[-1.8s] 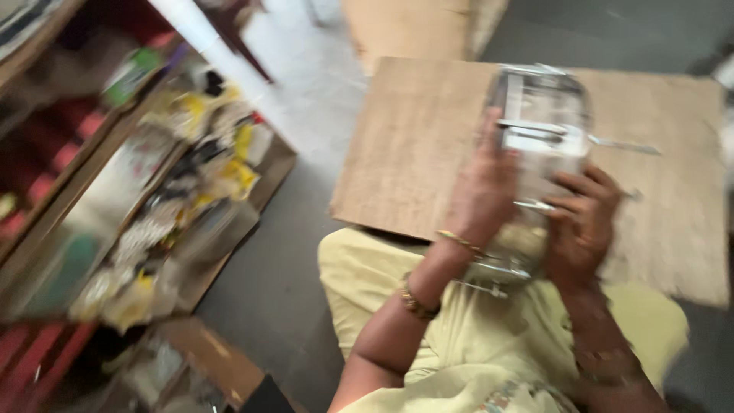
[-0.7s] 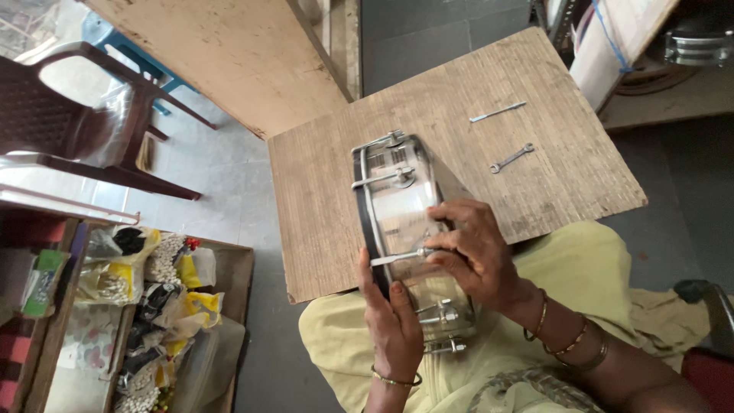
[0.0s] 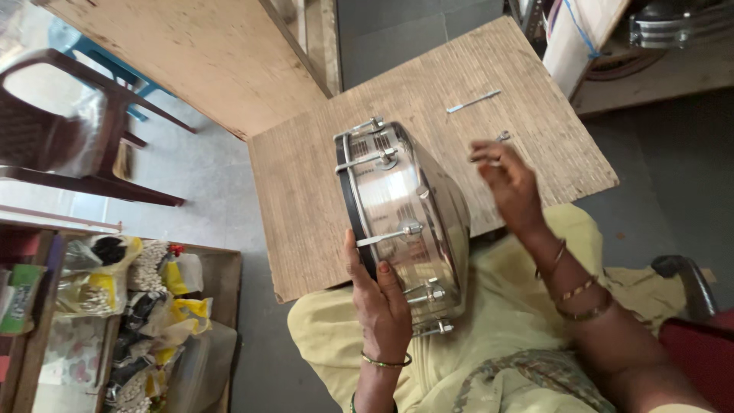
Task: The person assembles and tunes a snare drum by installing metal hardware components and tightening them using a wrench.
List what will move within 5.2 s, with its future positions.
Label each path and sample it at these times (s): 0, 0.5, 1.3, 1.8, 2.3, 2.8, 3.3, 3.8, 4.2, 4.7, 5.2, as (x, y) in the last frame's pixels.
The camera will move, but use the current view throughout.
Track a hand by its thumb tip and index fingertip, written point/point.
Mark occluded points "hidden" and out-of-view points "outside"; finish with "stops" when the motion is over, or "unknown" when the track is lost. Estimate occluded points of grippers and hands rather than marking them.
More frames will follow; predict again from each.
chrome metal drum: (404, 227) (391, 215) (391, 208) (389, 215) (380, 227) (379, 231) (389, 228) (380, 227) (373, 229) (367, 221) (361, 223)
open-ended steel wrench: (495, 141) (495, 141) (501, 166) (499, 173) (480, 184) (478, 188) (475, 192) (472, 196) (471, 216) (481, 230) (474, 189)
left hand: (381, 262)/(347, 232) (353, 252)/(318, 223) (358, 239)/(323, 208) (351, 240)/(320, 210) (338, 253)/(304, 224) (339, 256)/(306, 230) (346, 255)/(316, 227) (339, 251)/(306, 224) (333, 236)/(294, 210) (330, 219)/(307, 189) (333, 217)/(309, 183)
right hand: (482, 166)/(473, 159) (514, 159)/(518, 153) (471, 177)/(471, 177) (478, 180)/(476, 180) (478, 183)/(476, 181) (470, 188)/(474, 176) (473, 190)/(476, 179) (467, 197)/(473, 195) (467, 200)/(473, 198) (483, 212)/(481, 203) (499, 152)/(499, 157)

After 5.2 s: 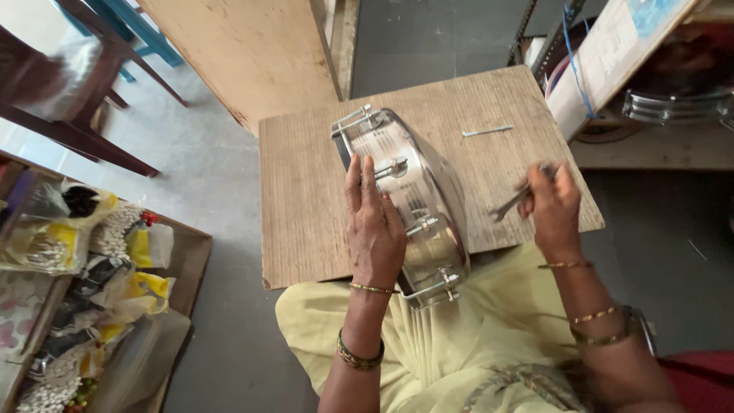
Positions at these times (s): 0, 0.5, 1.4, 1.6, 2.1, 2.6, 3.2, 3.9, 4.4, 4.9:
open-ended steel wrench: (520, 195) (460, 172) (431, 165) (421, 145) (436, 148) (417, 166) (429, 180) (449, 167) (466, 155) (445, 187)
left hand: (381, 195)/(365, 157) (391, 214)/(367, 176) (388, 221)/(369, 180) (389, 219)/(372, 179) (389, 220)/(372, 180) (387, 226)/(373, 183) stops
right hand: (535, 171)/(533, 175) (474, 160)/(481, 155) (429, 148)/(431, 133) (411, 117)/(408, 107) (438, 124)/(437, 109) (408, 145)/(405, 124) (425, 171)/(427, 144) (449, 162)/(458, 130) (481, 140)/(476, 109) (450, 192)/(458, 165)

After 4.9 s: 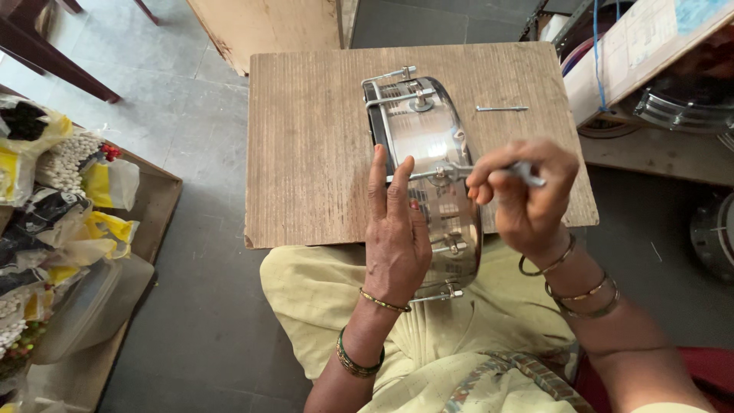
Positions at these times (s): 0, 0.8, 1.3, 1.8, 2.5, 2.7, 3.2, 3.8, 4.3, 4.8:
chrome metal drum: (427, 184) (431, 197) (428, 195) (429, 193) (431, 196) (431, 194) (430, 197) stops
open-ended steel wrench: (493, 172) (460, 123) (473, 182) (448, 130) (461, 139) (450, 135) (467, 213) (474, 161) (467, 167) (485, 187)
left hand: (408, 207)/(405, 157) (410, 209)/(409, 163) (412, 204)/(408, 159) (408, 214)/(409, 168) (410, 217)/(411, 172) (409, 216)/(410, 171) (408, 225)/(412, 179) (402, 229)/(408, 187) (404, 234)/(413, 190) (400, 230)/(407, 188)
right hand: (499, 180)/(514, 149) (453, 84)/(444, 70) (456, 186)/(468, 192) (441, 86)/(432, 78) (447, 108)/(443, 93) (437, 95)/(427, 87) (446, 225)/(451, 229) (468, 141)/(464, 123) (464, 148)/(463, 131) (476, 184)/(467, 189)

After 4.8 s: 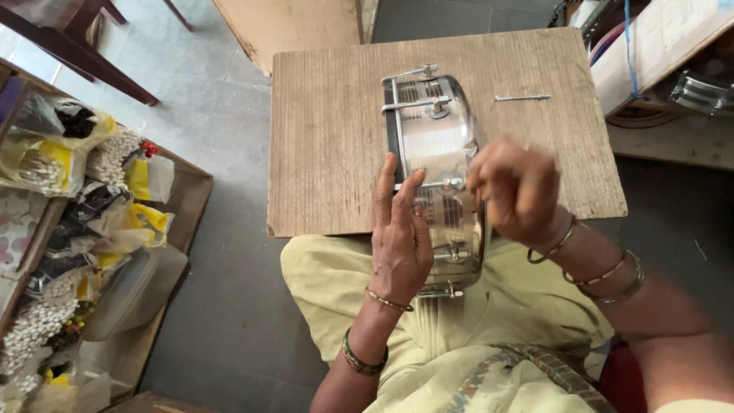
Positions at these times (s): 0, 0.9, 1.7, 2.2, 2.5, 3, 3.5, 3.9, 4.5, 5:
open-ended steel wrench: (495, 168) (480, 186) (484, 180) (461, 149) (489, 181) (477, 148) (482, 160) (497, 150) (465, 147) (489, 185)
left hand: (412, 213)/(418, 171) (413, 216)/(419, 174) (414, 217)/(421, 174) (414, 222)/(423, 178) (417, 220)/(427, 178) (419, 222)/(427, 181) (420, 225)/(431, 183) (417, 220)/(423, 178) (415, 222)/(424, 180) (421, 225)/(431, 185)
right hand: (487, 164)/(478, 170) (472, 190)/(475, 185) (473, 187)/(474, 195) (452, 112)/(439, 102) (473, 186)/(471, 179) (473, 114)/(463, 98) (471, 143)/(471, 114) (490, 140)/(488, 112) (457, 118)/(444, 101) (471, 181)/(471, 169)

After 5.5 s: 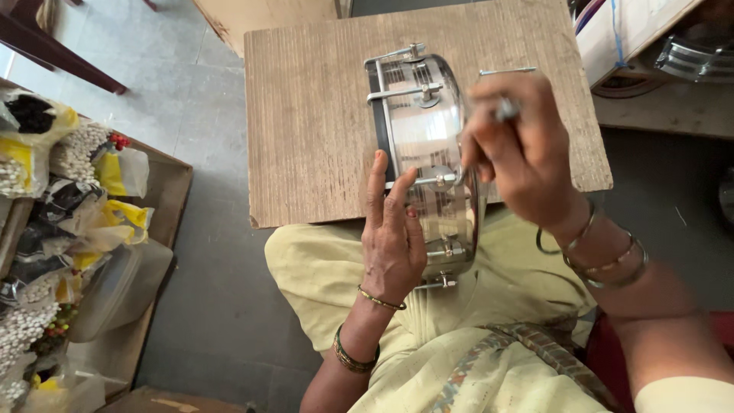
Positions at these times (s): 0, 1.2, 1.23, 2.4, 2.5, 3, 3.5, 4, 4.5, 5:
chrome metal drum: (427, 168) (425, 189) (426, 189) (429, 178) (415, 180) (437, 193) (423, 197) (424, 160) (426, 162) (439, 151)
open-ended steel wrench: (481, 140) (447, 135) (448, 135) (488, 229) (474, 239) hidden hidden hidden (490, 154) (541, 146)
left hand: (402, 212)/(409, 170) (397, 191)/(386, 154) (395, 184)/(381, 147) (393, 128)/(371, 111) (394, 133)/(379, 126) (434, 161)/(402, 136) (405, 179)/(386, 155) (397, 210)/(379, 179) (395, 208)/(377, 176) (400, 176)/(370, 132)
right hand: (476, 124)/(471, 108) (439, 105)/(434, 79) (442, 107)/(438, 80) (485, 194)/(482, 205) (473, 208)/(470, 222) (448, 223)/(432, 230) (454, 222)/(439, 221) (469, 160)/(450, 163) (484, 156)/(476, 166) (544, 126)/(527, 132)

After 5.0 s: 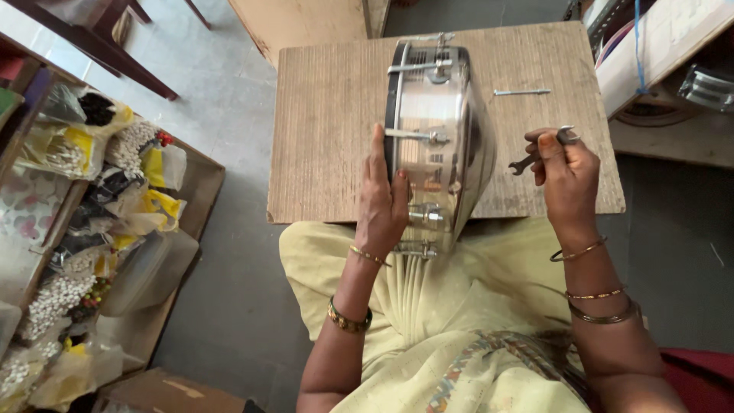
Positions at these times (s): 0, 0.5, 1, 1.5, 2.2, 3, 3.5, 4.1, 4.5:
chrome metal drum: (438, 149) (440, 137) (438, 136) (434, 138) (435, 141) (454, 156) (453, 158) (454, 161) (455, 166)
open-ended steel wrench: (541, 153) (492, 204) (467, 205) (465, 170) (506, 164) (501, 147) (500, 204) (516, 209) (485, 161)
left hand: (400, 171)/(374, 126) (403, 158)/(379, 119) (407, 155)/(380, 112) (410, 149)/(382, 106) (414, 161)/(382, 118) (428, 193)/(403, 146) (425, 194)/(401, 147) (423, 198)/(399, 152) (424, 205)/(403, 158)
right hand: (544, 133)/(529, 139) (494, 198)/(513, 173) (465, 201)/(477, 191) (463, 150)/(471, 138) (509, 169)/(531, 155) (510, 117)/(512, 101) (494, 195)/(499, 190) (513, 209)/(536, 201) (480, 137)/(480, 109)

